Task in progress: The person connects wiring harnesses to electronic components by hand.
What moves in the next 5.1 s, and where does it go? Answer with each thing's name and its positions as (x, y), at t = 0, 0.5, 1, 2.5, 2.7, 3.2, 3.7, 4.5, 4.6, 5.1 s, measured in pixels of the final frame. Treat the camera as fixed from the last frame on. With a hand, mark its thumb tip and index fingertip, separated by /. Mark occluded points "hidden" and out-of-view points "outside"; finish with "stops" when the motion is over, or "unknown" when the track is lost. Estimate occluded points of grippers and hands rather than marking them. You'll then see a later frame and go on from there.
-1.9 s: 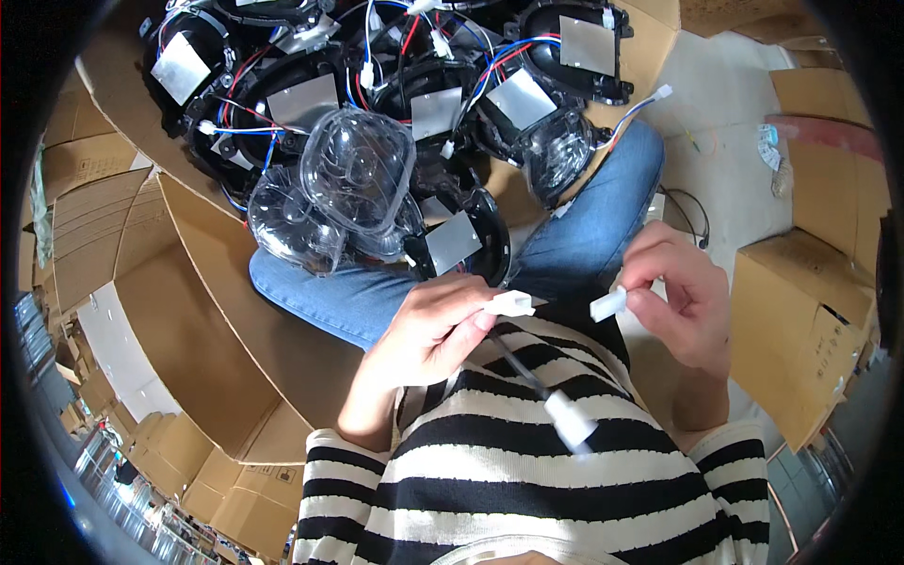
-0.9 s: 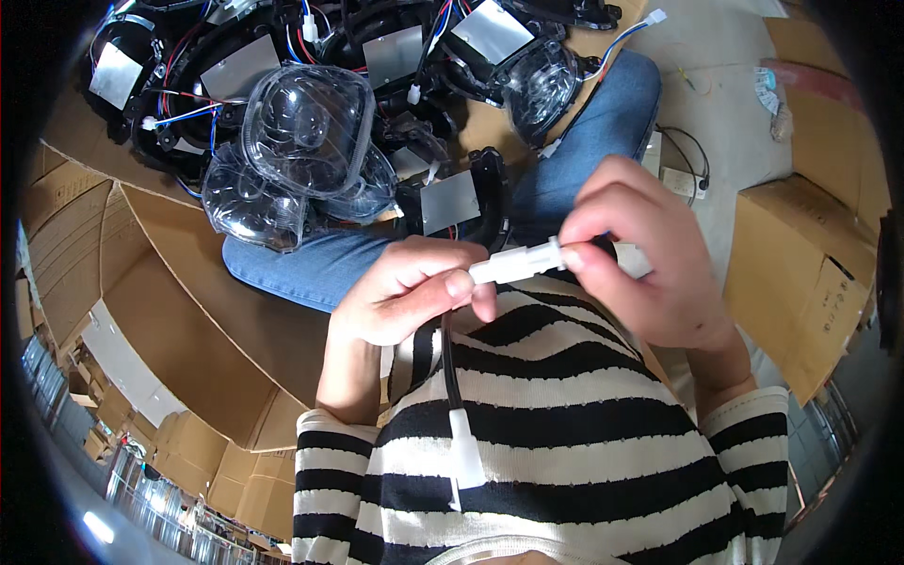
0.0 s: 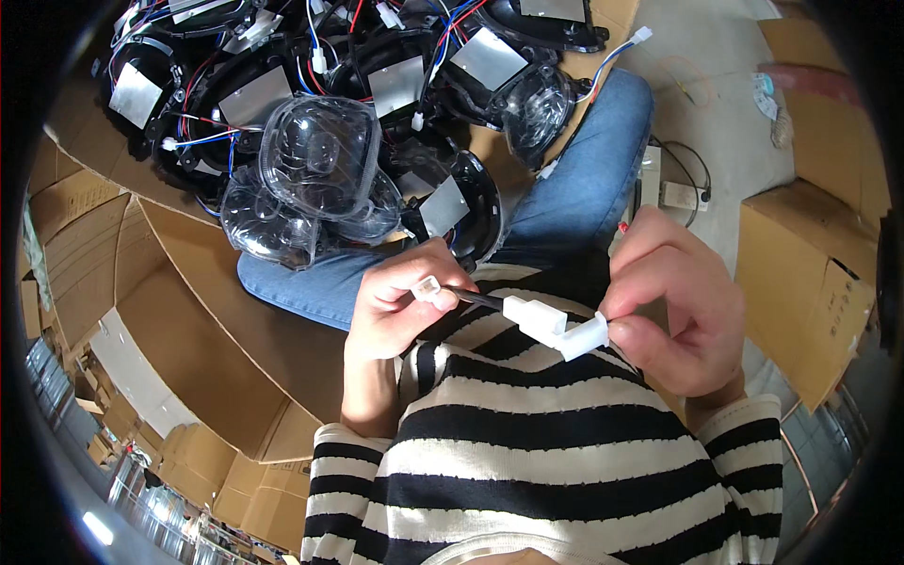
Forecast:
white test plug with lead: (585, 338) (588, 278) (595, 314) (617, 282) (615, 263) (594, 259) (581, 318) (646, 271) (648, 267) (631, 259)
black headlamp with wiring harness: (452, 209) (451, 211) (182, 345) hidden hidden hidden hidden hidden hidden hidden
black headlamp with wiring harness: (537, 113) (537, 113) (537, 113) (546, 135) (534, 166) (473, 163) (495, 214) (494, 189) (480, 187) (490, 193)
left hand: (461, 303)/(462, 296) (452, 310)/(454, 300) (127, 408)/(127, 402) (587, 132)/(589, 131) (566, 182)/(571, 162) (543, 248)/(562, 200) (536, 367)/(549, 364) (513, 253)/(534, 248) (511, 258)/(526, 252) (507, 273)/(513, 269)
right hand: (610, 336)/(614, 317) (631, 267)/(639, 260) (627, 310)/(626, 300) (638, 282)/(642, 274) (639, 264)/(641, 256) (623, 253)/(628, 245) (607, 300)/(608, 298) (668, 263)/(676, 260) (671, 268)/(678, 261) (658, 258)/(665, 255)

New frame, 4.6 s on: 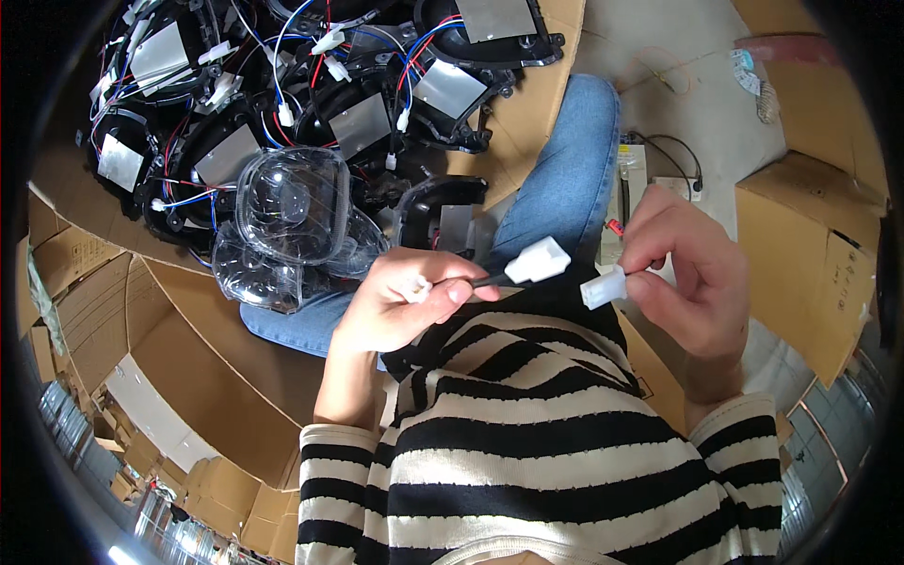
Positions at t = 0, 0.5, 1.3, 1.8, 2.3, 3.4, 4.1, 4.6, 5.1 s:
white test plug with lead: (603, 290) (584, 283) (632, 259) (554, 286) (510, 293) (454, 320) (472, 358) (493, 336) (496, 326)
large cardboard box of headlamps: (314, 113) (314, 113) (314, 113) (314, 113) (243, 40) (260, 122) (276, 157) (289, 185) (289, 185)
black headlamp with wiring harness: (442, 219) (455, 224) (355, 313) (228, 365) hidden hidden hidden hidden hidden
left hand: (468, 291)/(485, 282) (466, 306)/(474, 301) (227, 498)/(240, 478) (196, 376)/(202, 368) unknown
right hand: (629, 287)/(635, 279) (614, 278)/(621, 274) (649, 257)/(650, 250) (570, 283)/(572, 279) (529, 293)/(529, 284) (468, 317)/(471, 310) (489, 356)/(489, 348) (504, 335)/(506, 331) (509, 325)/(511, 319)

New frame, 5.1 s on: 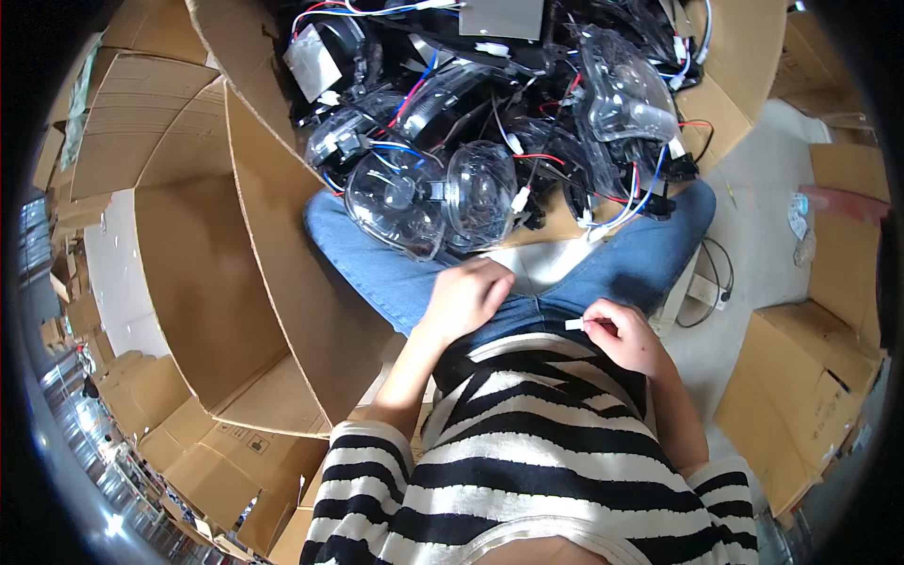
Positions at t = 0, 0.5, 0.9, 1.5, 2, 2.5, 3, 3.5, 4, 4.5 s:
white test plug with lead: (575, 325) (575, 312) (570, 326) (588, 397) (534, 325) (537, 334) (642, 321) (614, 329) (601, 329) (585, 330)
black headlamp with wiring harness: (397, 202) (397, 202) (432, 245) (402, 239) (442, 234) (468, 236) (487, 214) (503, 203) (506, 214) (516, 217)
left hand: (500, 280)/(496, 277) (441, 252)/(423, 246) (425, 264)/(416, 258) (449, 297)/(450, 245) (493, 334)/(509, 267) (493, 363)/(521, 318) (503, 327)/(516, 314) (487, 315)/(499, 309) (474, 328)/(485, 322) (472, 332)/(487, 328)
right hand: (588, 327)/(591, 323) (588, 312)/(590, 310) (585, 325)/(586, 325) (604, 397)/(605, 391) (563, 319)/(562, 308) (569, 336)/(566, 326) (650, 314)/(656, 300) (640, 322)/(639, 315) (631, 329)/(636, 319) (616, 331)/(615, 318)

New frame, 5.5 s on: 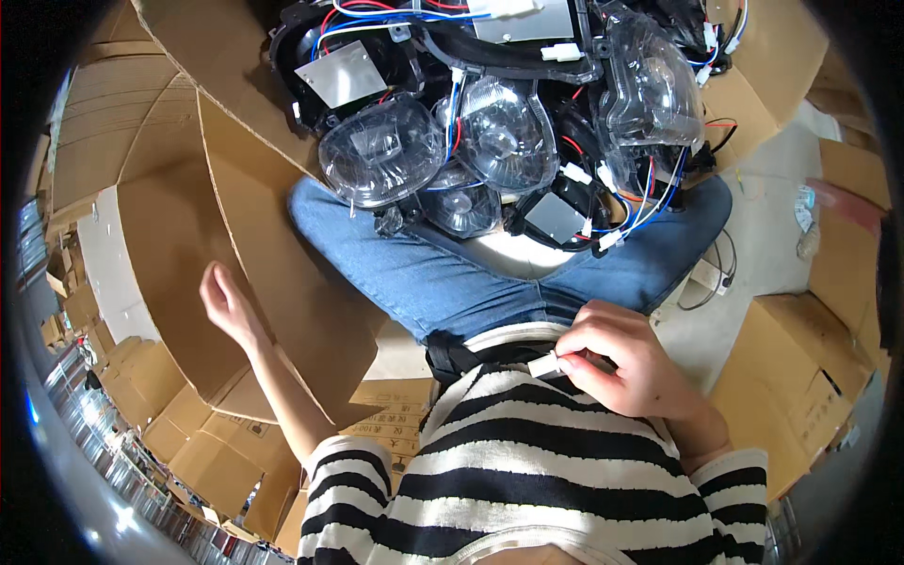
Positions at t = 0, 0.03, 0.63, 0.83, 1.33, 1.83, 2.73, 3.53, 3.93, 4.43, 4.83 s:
white test plug with lead: (544, 364) (542, 362) (534, 378) (543, 368) (537, 381) (535, 367) (562, 323) (539, 331) (627, 302) (614, 374) (596, 351)
black headlamp with wiring harness: (381, 151) (381, 151) (368, 156) (370, 169) (366, 171) (360, 184) (439, 214) (489, 223) stops
left hand: (228, 270)/(230, 262) (217, 264)/(217, 253) (440, 159)/(438, 151) (428, 221)/(430, 194) (446, 211)/(439, 210) (395, 282)/(405, 225) (512, 359)/(535, 348) (504, 361)/(522, 370) (496, 330)/(506, 298) (475, 323)/(483, 306) (467, 340)/(472, 322)
right hand: (565, 362)/(571, 356) (564, 359)/(568, 353) (554, 376)/(560, 372) (566, 367)/(572, 363) (560, 375)/(564, 375) (556, 365)/(562, 363) (586, 312)/(585, 312) (567, 333)/(570, 331) (642, 305)/(640, 302) (633, 366)/(637, 361) (616, 351)/(624, 347)

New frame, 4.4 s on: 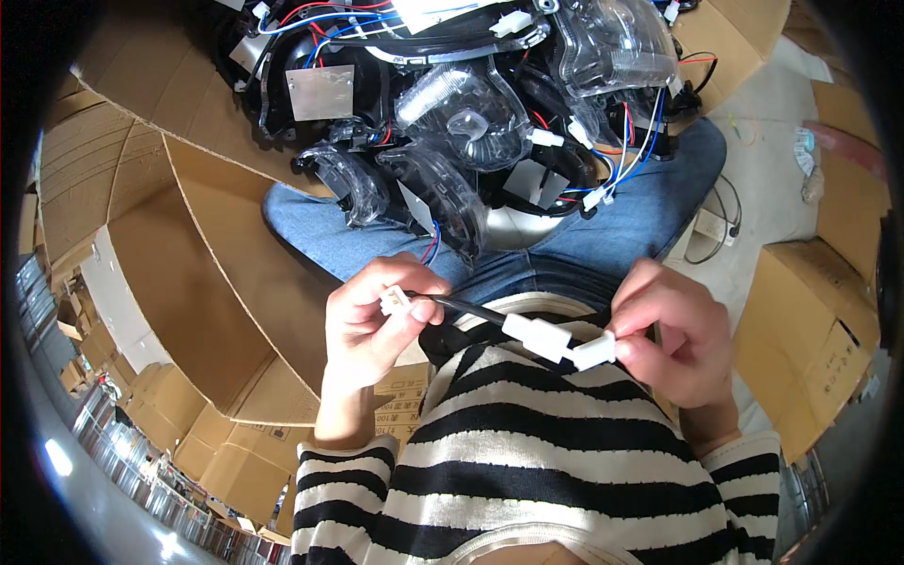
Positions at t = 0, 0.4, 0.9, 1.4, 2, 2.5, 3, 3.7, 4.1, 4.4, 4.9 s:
white test plug with lead: (593, 352) (573, 326) (602, 323) (537, 341) (514, 359) (522, 359) (539, 332) (546, 320) (541, 290) (652, 319) (642, 294)
black headlamp with wiring harness: (435, 201) (441, 199) (256, 346) hidden hidden hidden hidden hidden hidden hidden hidden
black headlamp with wiring harness: (321, 92) (321, 92) (321, 92) (321, 92) (353, 93) (312, 161) (415, 195) (436, 212) (444, 211) (441, 200) (448, 205)
left hand: (435, 309)/(440, 291) (431, 328)/(431, 309) (114, 449)/(130, 445) (205, 285)/(207, 281) (345, 80)/(335, 67) (302, 215)/(322, 152) (472, 278)/(493, 213) (484, 321)/(488, 316) (498, 305)/(501, 308) (466, 306)/(481, 275) (454, 292)/(467, 285)
right hand: (615, 341)/(618, 336) (597, 323)/(605, 319) (620, 320)/(621, 313) (559, 338)/(564, 333) (534, 358)/(539, 352) (548, 357)/(551, 350) (563, 329)/(567, 325) (571, 319)/(579, 307) (562, 301)/(575, 279) (669, 306)/(672, 304) (664, 289)/(665, 284)

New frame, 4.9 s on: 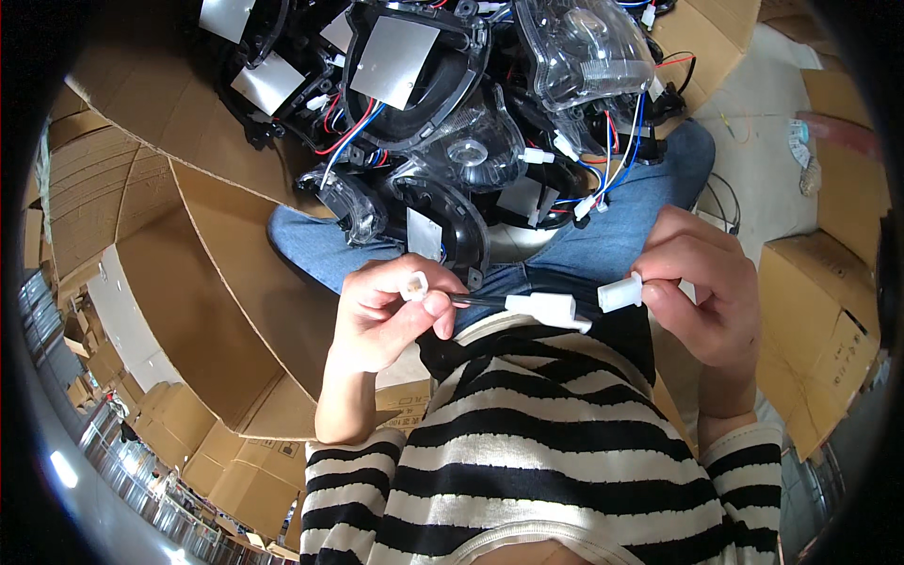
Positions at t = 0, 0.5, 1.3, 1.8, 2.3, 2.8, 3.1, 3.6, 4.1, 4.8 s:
white test plug with lead: (620, 294) (589, 289) (563, 314) (534, 313) (516, 344) (540, 350) (567, 348) (541, 314) (547, 282) (608, 278)
black headlamp with wiring harness: (435, 222) (445, 227) (208, 304) hidden hidden hidden hidden hidden hidden hidden
black headlamp with wiring harness: (407, 71) (407, 71) (407, 71) (407, 71) (363, 83) (423, 188) (452, 241) (437, 231) (457, 229) (454, 236)
left hand: (441, 303)/(454, 296) (445, 304)/(453, 312) (147, 361)/(150, 355) (304, 230)/(353, 214) (208, 168)/(242, 110) (411, 275)/(430, 246) (444, 315)/(465, 316) (465, 316)/(480, 311) (492, 291)/(499, 300) (468, 273)/(489, 232)
right hand: (642, 288)/(642, 282) (622, 288)/(622, 278) (588, 309)/(588, 307) (562, 306)/(558, 304) (539, 337)/(538, 339) (564, 344)/(563, 343) (595, 338)/(588, 330) (573, 330)/(583, 313) (575, 314)/(588, 291) (635, 286)/(630, 280)

